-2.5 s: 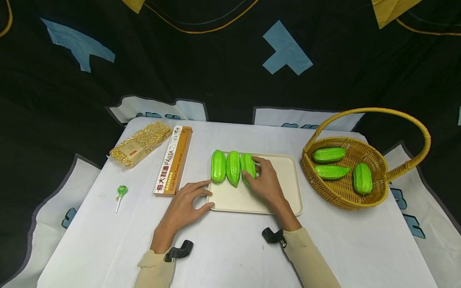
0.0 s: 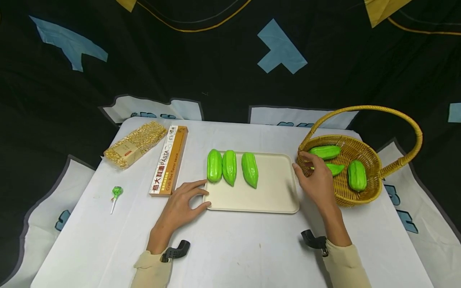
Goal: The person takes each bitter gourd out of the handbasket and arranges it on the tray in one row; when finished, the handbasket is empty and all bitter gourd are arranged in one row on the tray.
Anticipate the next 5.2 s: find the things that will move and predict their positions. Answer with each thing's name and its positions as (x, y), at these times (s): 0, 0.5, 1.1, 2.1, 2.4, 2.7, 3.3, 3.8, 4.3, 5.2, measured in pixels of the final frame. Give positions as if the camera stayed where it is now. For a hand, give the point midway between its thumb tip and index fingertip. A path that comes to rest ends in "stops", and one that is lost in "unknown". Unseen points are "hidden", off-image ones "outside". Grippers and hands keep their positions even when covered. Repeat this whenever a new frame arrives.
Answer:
green bitter gourd: (332, 170) (332, 170) (332, 170) (323, 165) (324, 166) (325, 166) (327, 167) (329, 166) (330, 163) (326, 161)
right hand: (292, 159) (308, 157) (318, 158) (321, 159) (321, 159) (320, 160) (323, 162) (326, 162) (327, 160) (323, 158)

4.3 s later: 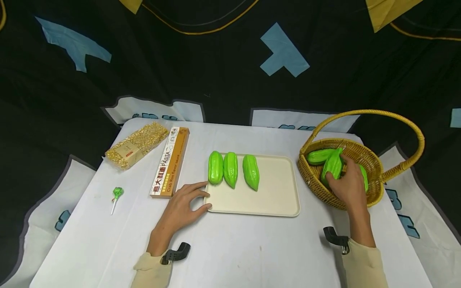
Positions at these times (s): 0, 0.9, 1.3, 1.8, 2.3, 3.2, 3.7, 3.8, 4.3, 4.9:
green bitter gourd: (332, 166) (328, 164) (316, 166) (299, 171) (287, 173) (273, 172) (269, 170) (268, 170) (263, 169) (260, 170)
right hand: (329, 163) (325, 161) (313, 165) (296, 170) (284, 171) (269, 169) (265, 166) (264, 166) (259, 166) (255, 166)

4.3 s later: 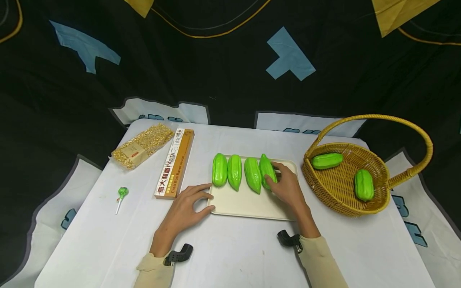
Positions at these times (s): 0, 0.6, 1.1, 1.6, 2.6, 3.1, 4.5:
right hand: (263, 169) (259, 169) (259, 170) (263, 168) (303, 163) (323, 167) (344, 177)

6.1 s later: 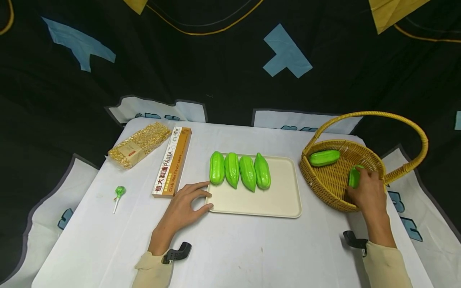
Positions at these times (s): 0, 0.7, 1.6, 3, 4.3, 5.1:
green bitter gourd: (356, 177) (353, 174) (353, 172) (334, 173) (301, 174) (286, 176)
right hand: (346, 178) (346, 176) (348, 174) (329, 180) (298, 181) (282, 181)

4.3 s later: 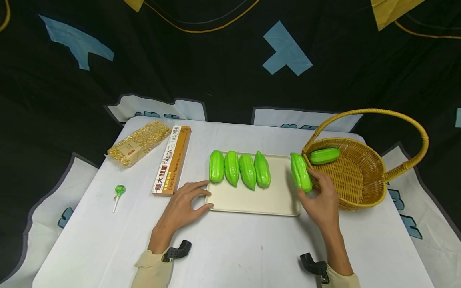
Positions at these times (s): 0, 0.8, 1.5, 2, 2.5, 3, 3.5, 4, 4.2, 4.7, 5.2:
green bitter gourd: (301, 172) (286, 175) (280, 173) stops
right hand: (298, 179) (282, 180) (276, 176) (274, 176) (273, 175) (277, 173) (296, 166) (316, 161) (321, 160) (322, 156) (320, 153)

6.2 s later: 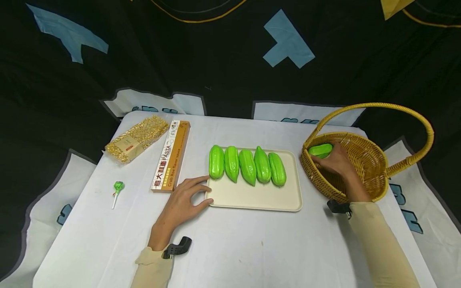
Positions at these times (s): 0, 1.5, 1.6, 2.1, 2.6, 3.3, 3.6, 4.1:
green bitter gourd: (321, 150) (328, 157) (329, 157) (333, 157) (332, 156) (319, 164) (312, 167) (300, 173)
right hand: (315, 149) (321, 154) (321, 154) (325, 154) (325, 154) (311, 163) (303, 167) (291, 173)

